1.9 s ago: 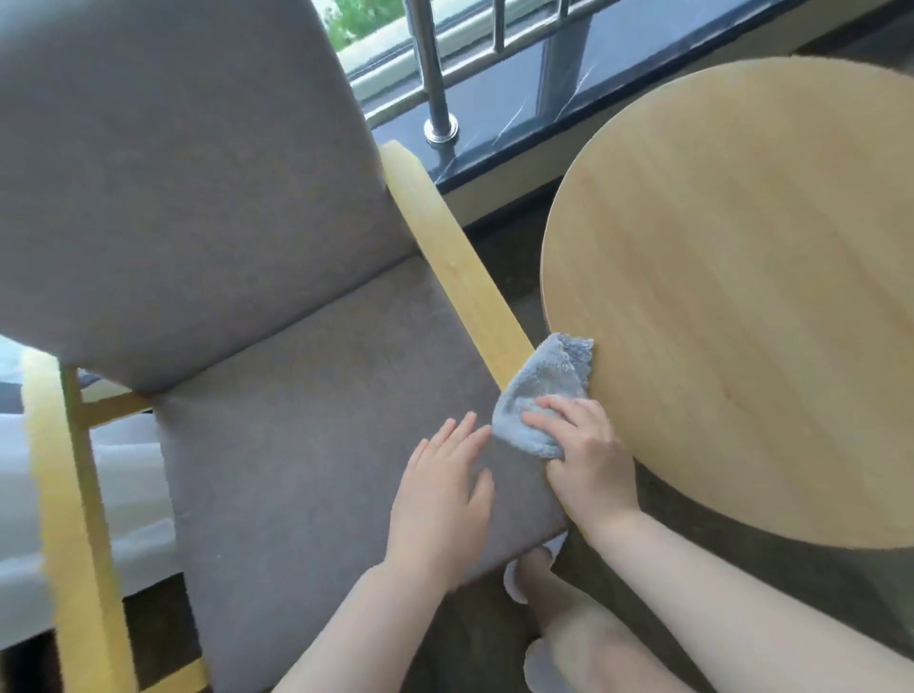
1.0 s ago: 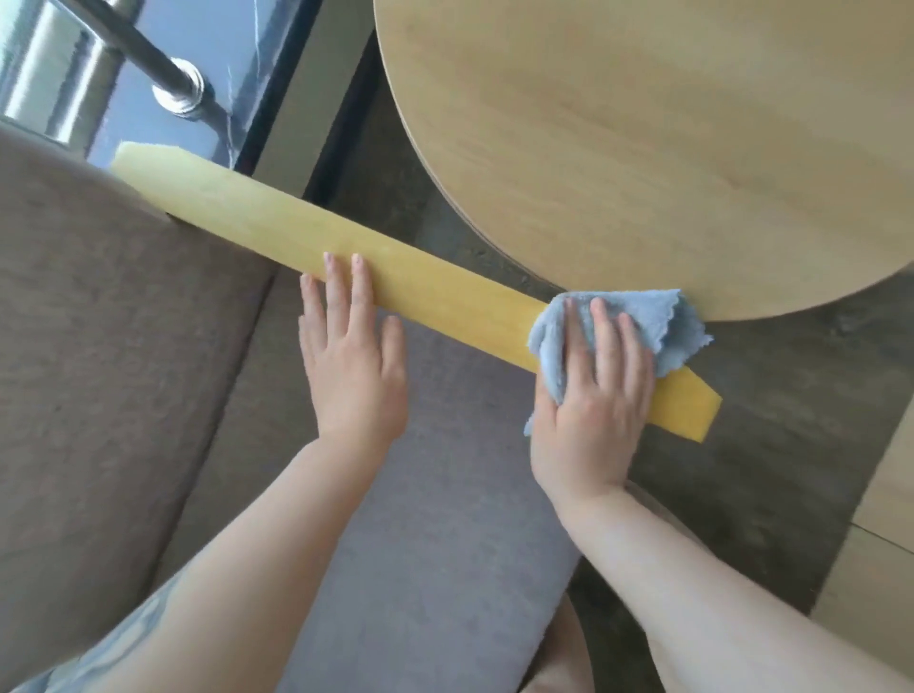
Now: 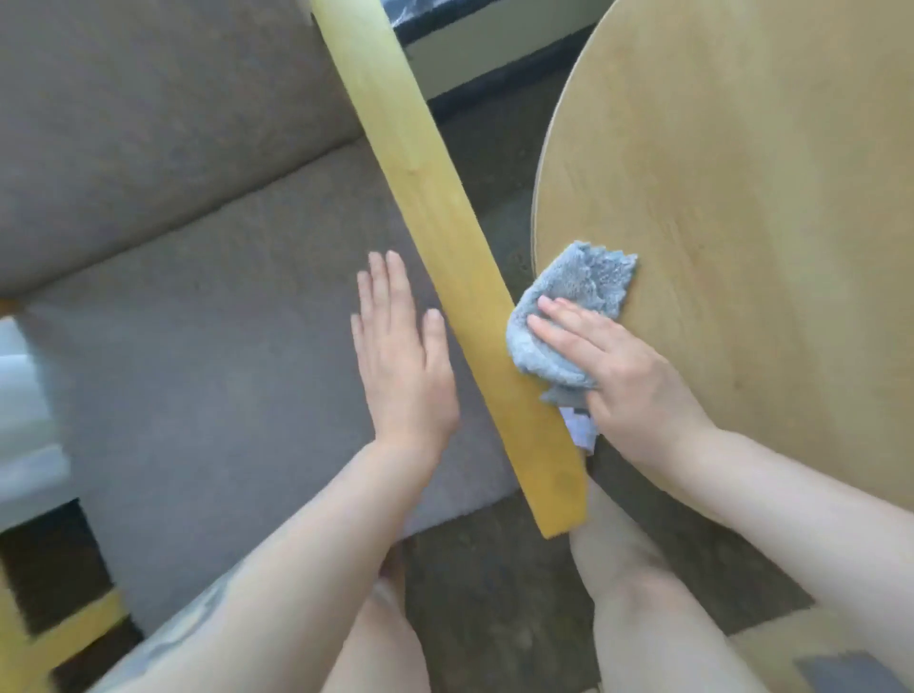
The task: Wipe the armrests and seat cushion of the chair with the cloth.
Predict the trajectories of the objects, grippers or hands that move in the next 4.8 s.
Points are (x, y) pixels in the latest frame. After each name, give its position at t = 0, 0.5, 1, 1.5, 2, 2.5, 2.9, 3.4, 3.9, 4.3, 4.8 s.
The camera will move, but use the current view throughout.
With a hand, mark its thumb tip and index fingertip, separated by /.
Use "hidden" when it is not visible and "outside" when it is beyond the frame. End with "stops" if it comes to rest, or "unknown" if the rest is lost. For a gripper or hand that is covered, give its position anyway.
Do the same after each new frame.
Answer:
light blue cloth: (568, 312) (463, 223) (437, 258) (437, 161) (377, 99) outside (358, 2) outside (442, 191) (493, 307) (573, 464)
left hand: (422, 312)/(385, 254) (481, 484)/(463, 472) (451, 391)/(469, 374) (512, 320)/(452, 332) (488, 264)/(439, 226) (468, 233)/(423, 201) (468, 227)/(425, 197) (470, 227)/(414, 189) (526, 405)/(464, 369) (500, 411)/(469, 352) (515, 370)/(499, 305)
right hand: (588, 376)/(533, 315) (501, 302)/(452, 261) (504, 283)/(437, 290) (473, 233)/(413, 193) (432, 156)/(368, 133) (346, 39)/outside (386, 86)/(339, 34) (374, 58)/(324, 0) (451, 264)/(419, 208) (503, 343)/(495, 283) (530, 474)/(552, 417)

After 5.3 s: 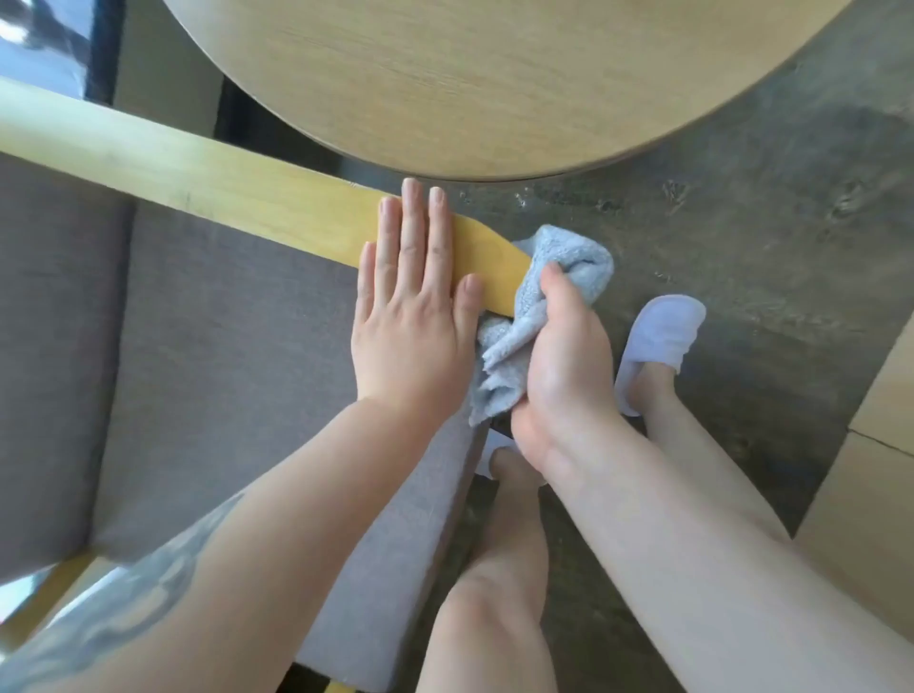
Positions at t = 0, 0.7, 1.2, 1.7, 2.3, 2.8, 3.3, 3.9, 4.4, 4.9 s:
light blue cloth: (536, 307) (513, 252) (417, 205) (253, 144) (301, 217) (163, 199) outside outside (40, 133) (385, 222)
left hand: (466, 271)/(428, 191) (366, 255)/(323, 176) (320, 236)/(284, 173) (399, 268)/(339, 275) (412, 273)/(379, 330) (293, 201)/(229, 240) (276, 190)/(248, 222) (293, 191)/(244, 224) (285, 190)/(240, 245) (340, 238)/(283, 191)
right hand: (528, 258)/(494, 276) (488, 305)/(462, 226) (422, 287)/(350, 231) (331, 184)/(258, 211) (355, 183)/(330, 259) (262, 178)/(218, 237) (18, 107)/outside (25, 120)/outside (129, 182)/(118, 207) (414, 249)/(358, 211)

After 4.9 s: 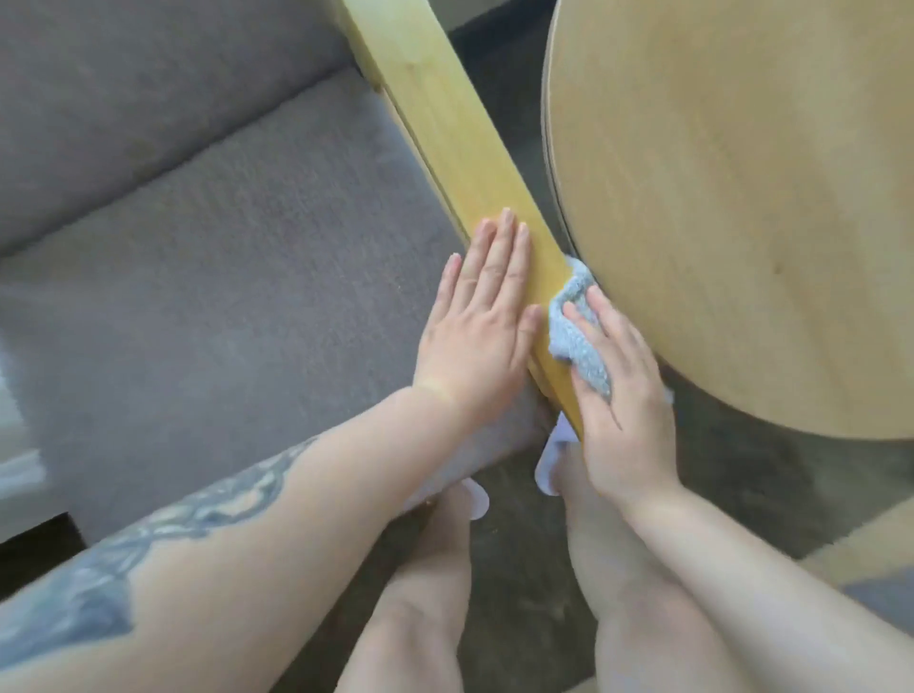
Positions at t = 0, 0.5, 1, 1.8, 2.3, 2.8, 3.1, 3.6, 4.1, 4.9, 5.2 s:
light blue cloth: (578, 326) (647, 442) (608, 503) outside outside outside outside outside outside outside outside
left hand: (532, 301)/(518, 226) (602, 395)/(595, 320) (561, 504)/(568, 423) outside outside outside outside outside outside outside outside
right hand: (579, 360)/(568, 300) (632, 432)/(611, 455) (550, 475)/(531, 456) (13, 685)/outside outside outside outside outside outside outside outside

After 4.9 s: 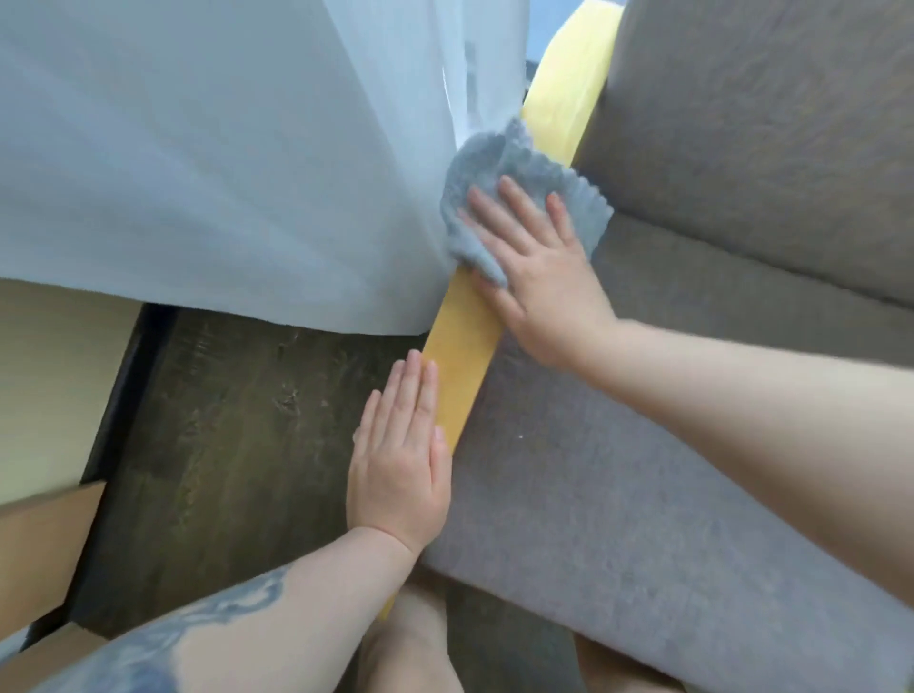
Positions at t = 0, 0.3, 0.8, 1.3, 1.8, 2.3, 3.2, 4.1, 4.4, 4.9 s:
light blue cloth: (521, 197) (540, 173) (549, 167) (571, 20) (535, 133) (528, 220) (586, 375) (492, 530) (451, 551) (532, 438)
left hand: (427, 431)/(424, 372) (432, 448)/(429, 383) (505, 296)/(478, 232) (497, 276)/(485, 222) (501, 281)/(486, 227) (464, 421)/(451, 361) (527, 597)/(504, 536) (605, 593)/(552, 568) (618, 596)/(576, 562) (592, 617)/(589, 567)
right hand: (483, 290)/(463, 228) (491, 232)/(510, 163) (480, 217)/(516, 158) (513, 26)/outside (496, 208)/(485, 140) (550, 315)/(499, 265) (607, 446)/(575, 399) (555, 551)/(509, 540) (488, 572)/(449, 563) (580, 477)/(533, 455)

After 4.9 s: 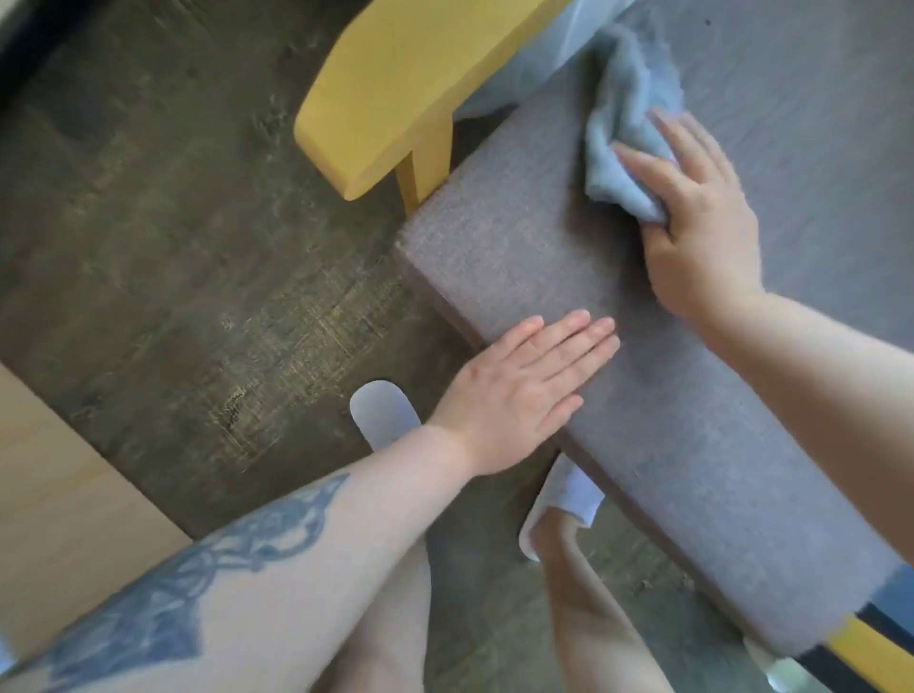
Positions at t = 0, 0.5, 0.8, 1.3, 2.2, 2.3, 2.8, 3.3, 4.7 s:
light blue cloth: (631, 121) (563, 282) (609, 302) (771, 447) (791, 509) (834, 535) (881, 417) (871, 401) outside
left hand: (571, 387)/(600, 329) (511, 275)/(515, 212) (533, 283)/(531, 213) (608, 351)/(618, 285) (774, 469)/(808, 425) (771, 471)/(806, 424) (845, 365)/(884, 310) (870, 294)/outside (885, 220)/outside
right hand: (653, 214)/(612, 157) (578, 375)/(541, 318) (566, 403)/(561, 334) (731, 526)/(764, 460) (719, 568)/(753, 520) (780, 600)/(832, 552) (801, 458)/(842, 421) (844, 480)/(890, 418) outside

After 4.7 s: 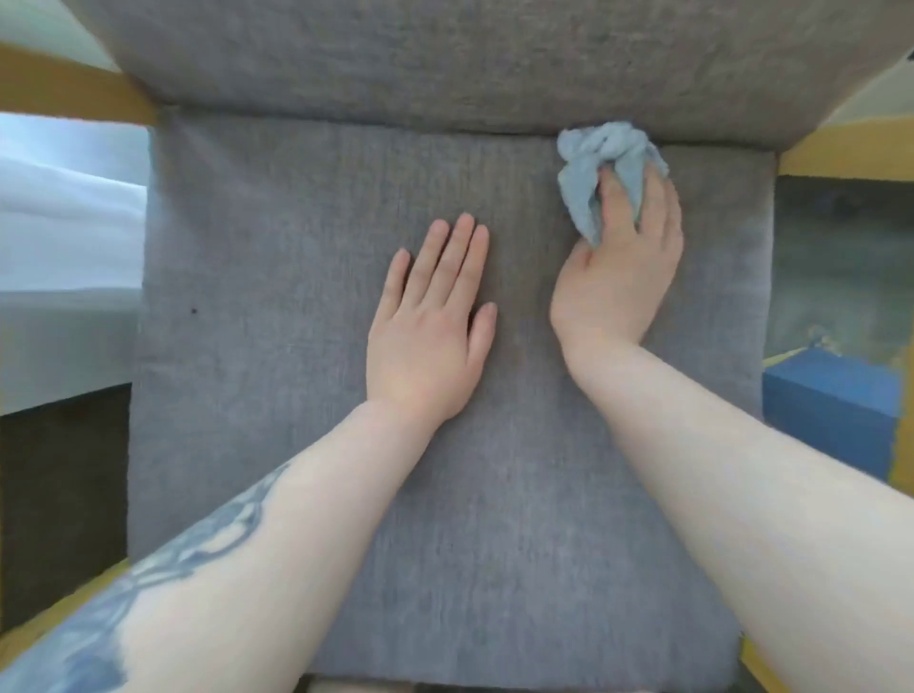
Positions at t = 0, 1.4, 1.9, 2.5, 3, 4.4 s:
light blue cloth: (607, 171) (330, 127) (484, 219) (802, 295) (513, 282) (562, 578)
left hand: (482, 300)/(471, 233) (188, 315)/(148, 262) (326, 279)/(308, 209) (510, 315)/(520, 246) (491, 339)/(478, 266) (466, 589)/(477, 518)
right hand: (592, 243)/(606, 179) (374, 192)/(364, 150) (453, 315)/(454, 259) (728, 343)/(769, 293) (536, 380)/(512, 330) (604, 675)/(586, 607)

